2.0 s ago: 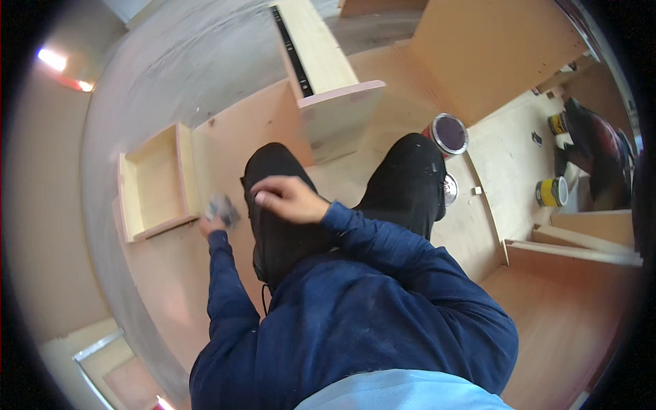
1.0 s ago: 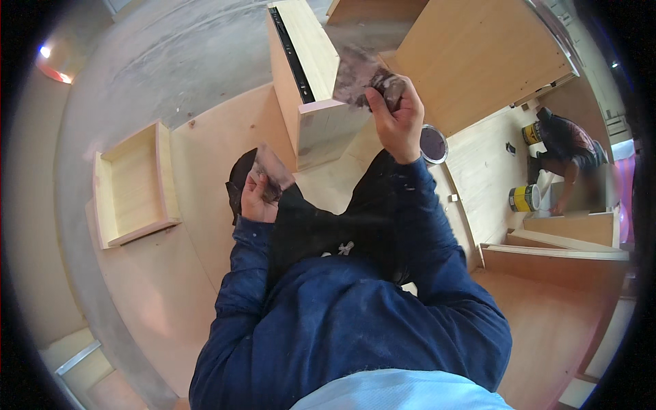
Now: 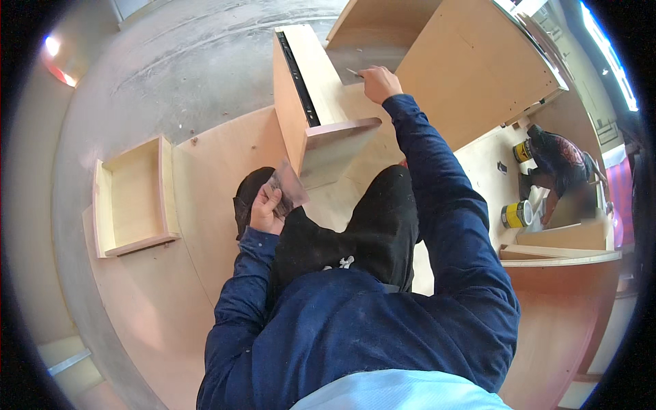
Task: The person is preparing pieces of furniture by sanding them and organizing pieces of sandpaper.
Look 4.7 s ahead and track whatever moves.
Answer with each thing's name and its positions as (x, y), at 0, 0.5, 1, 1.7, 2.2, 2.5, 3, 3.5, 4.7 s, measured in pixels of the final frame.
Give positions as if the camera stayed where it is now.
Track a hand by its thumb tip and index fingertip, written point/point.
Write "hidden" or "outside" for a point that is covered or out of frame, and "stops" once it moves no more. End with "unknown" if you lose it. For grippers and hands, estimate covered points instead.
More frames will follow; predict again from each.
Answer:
smooth grey square sheet (scraper/sandpaper): (288, 188) (284, 192) (283, 198) (371, 173) (369, 176) (375, 182) (372, 187) (356, 186) (353, 176)
dark mottled square sheet (scraper/sandpaper): (355, 73) (325, 79) (332, 39) (421, 150) (394, 181) (410, 172) (405, 176) (382, 184) (366, 195)
left hand: (278, 192)/(273, 196) (274, 195)/(274, 191) (269, 191)/(273, 183) (365, 170)/(363, 163) (377, 181)/(374, 167) (375, 183)/(371, 169) (375, 191)/(370, 179) (361, 189)/(355, 178) (351, 173)/(345, 173)
right hand: (369, 81)/(362, 77) (345, 87)/(335, 79) (341, 43)/(338, 41) (431, 154)/(429, 147) (397, 177)/(403, 173) (415, 172)/(425, 173) (404, 181)/(403, 176) (379, 192)/(376, 189) (369, 212)/(365, 190)

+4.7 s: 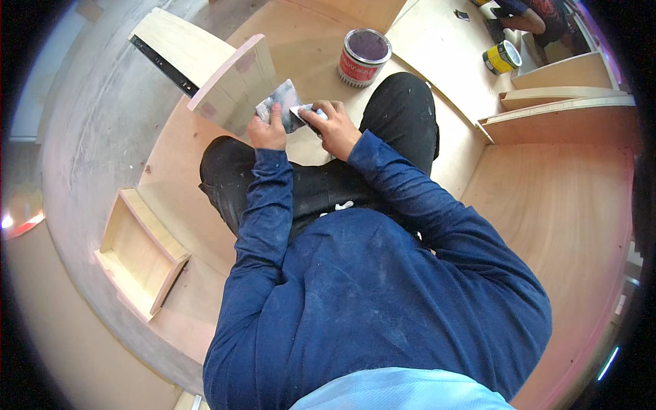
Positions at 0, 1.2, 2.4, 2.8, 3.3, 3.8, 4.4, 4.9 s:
dark mottled square sheet (scraper/sandpaper): (308, 114) (301, 117) (302, 110) (306, 112) (308, 104) (311, 90) (297, 106) (303, 96)
left hand: (276, 103)/(272, 106) (260, 108)/(270, 104) (257, 108)/(264, 103) (264, 105)/(263, 106) (282, 105)/(275, 110) (294, 108)/(289, 106) (295, 112)/(295, 106) (288, 108)/(291, 100)
right hand: (323, 129)/(301, 110) (300, 133)/(297, 114) (302, 129)/(295, 112) (307, 132)/(299, 116) (307, 120)/(300, 105) (311, 108)/(308, 91) (300, 125)/(292, 107) (306, 113)/(301, 96)

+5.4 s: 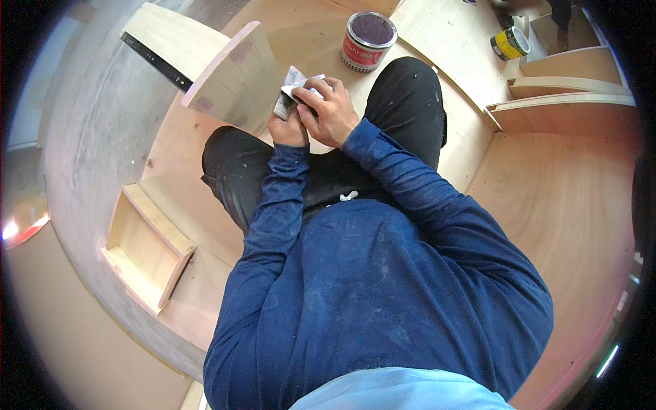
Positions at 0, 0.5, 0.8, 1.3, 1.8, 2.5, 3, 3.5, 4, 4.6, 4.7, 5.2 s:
smooth grey square sheet (scraper/sandpaper): (289, 90) (288, 94) (291, 84) (287, 88) (271, 113) (283, 109) (288, 102) (268, 127) stops
dark mottled square sheet (scraper/sandpaper): (303, 89) (319, 84) (316, 100) (342, 79) (287, 154) (284, 139) (287, 125) (332, 76) (346, 78) (345, 77) (345, 77) (351, 77)
left hand: (298, 102)/(294, 91) (288, 101)/(285, 86) (299, 103)/(301, 91) (272, 97)/(271, 91) (282, 104)/(304, 95) (270, 99)/(306, 102) (284, 101)/(309, 101) (272, 106)/(295, 104) (277, 107)/(295, 105) (272, 105)/(290, 101) (266, 111)/(291, 101) (261, 109)/(289, 102)
right hand: (304, 108)/(297, 93) (324, 99)/(321, 80) (318, 118)/(314, 100) (348, 89)/(344, 73) (297, 179)/(276, 169) (289, 164)/(274, 150) (291, 147)/(279, 133) (344, 80)/(337, 67) (392, 67)/(354, 58) stops

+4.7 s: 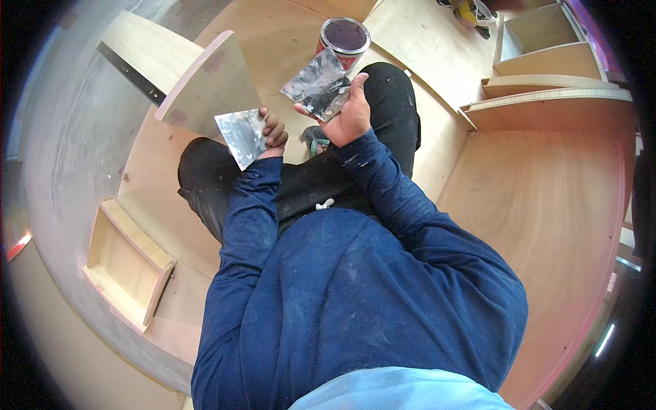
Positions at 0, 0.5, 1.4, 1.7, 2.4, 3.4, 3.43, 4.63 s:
smooth grey square sheet (scraper/sandpaper): (243, 135) (244, 134) (265, 105) (264, 105) (263, 86) (337, 73) (338, 71) (324, 84)
dark mottled square sheet (scraper/sandpaper): (318, 85) (325, 85) (336, 84) (334, 85) (273, 102) (298, 97) (295, 97) (265, 108)
left hand: (240, 122)/(265, 111) (235, 120)/(262, 111) (243, 110)/(245, 112) (238, 114)/(244, 116) (249, 111)/(260, 95) (276, 112)/(272, 104) (271, 111)/(269, 104) (260, 111)/(254, 98)

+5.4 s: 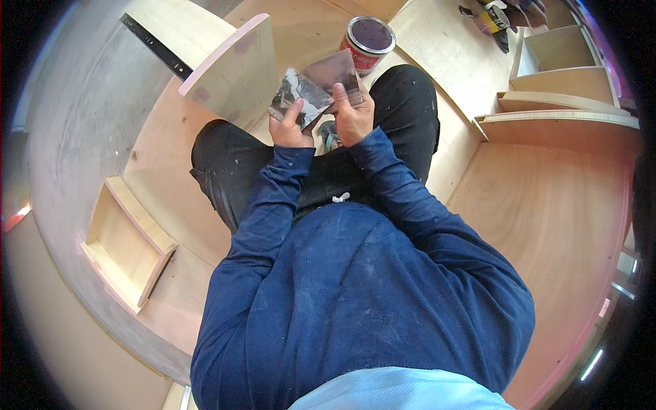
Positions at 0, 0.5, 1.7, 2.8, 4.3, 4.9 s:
smooth grey square sheet (scraper/sandpaper): (334, 77) (324, 92) (330, 85) (326, 119) (325, 102) (318, 121)
dark mottled square sheet (scraper/sandpaper): (300, 99) (287, 98) (290, 100) (297, 114) (283, 103) (279, 103)
left hand: (298, 99)/(288, 89) (292, 99)/(281, 91) (288, 100)/(283, 90) (304, 116)/(298, 111) (293, 107)/(281, 98) (281, 103)/(273, 95)
right hand: (339, 85)/(339, 74) (322, 99)/(317, 85) (325, 90)/(329, 77) (321, 125)/(326, 121) (323, 103)/(326, 101) (317, 118)/(315, 110)

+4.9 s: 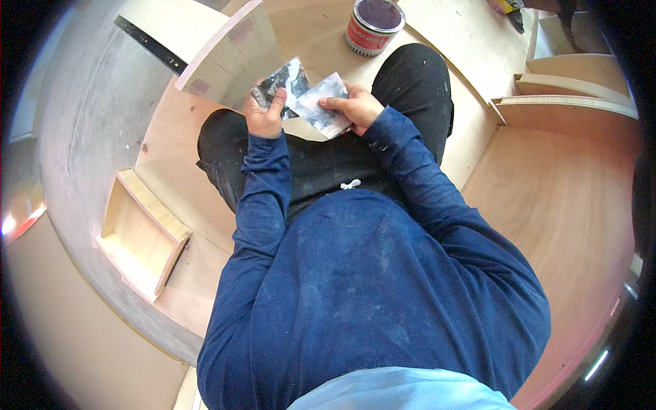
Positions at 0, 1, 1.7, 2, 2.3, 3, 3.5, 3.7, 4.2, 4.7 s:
smooth grey square sheet (scraper/sandpaper): (324, 105) (333, 89) (325, 75) (319, 79) (326, 98) (341, 70) (323, 98) (328, 90) (342, 64) (271, 167)
dark mottled square sheet (scraper/sandpaper): (281, 88) (289, 97) (290, 91) (288, 94) (292, 96) (277, 89) (277, 86) (285, 91) (299, 101) (271, 102)
left hand: (283, 88)/(275, 81) (290, 96)/(282, 83) (293, 94)/(278, 82) (293, 95)/(277, 85) (300, 98)/(288, 89) (283, 92)/(266, 81) (282, 87)/(270, 79) (289, 90)/(277, 80) (295, 100)/(289, 89) (276, 103)/(302, 87)
right hand: (321, 101)/(320, 93) (332, 84)/(330, 77) (324, 78)/(325, 64) (319, 85)/(317, 72) (320, 101)/(318, 89) (345, 64)/(341, 65) (323, 91)/(321, 86) (329, 83)/(325, 80) (348, 58)/(342, 55) (272, 158)/(267, 153)

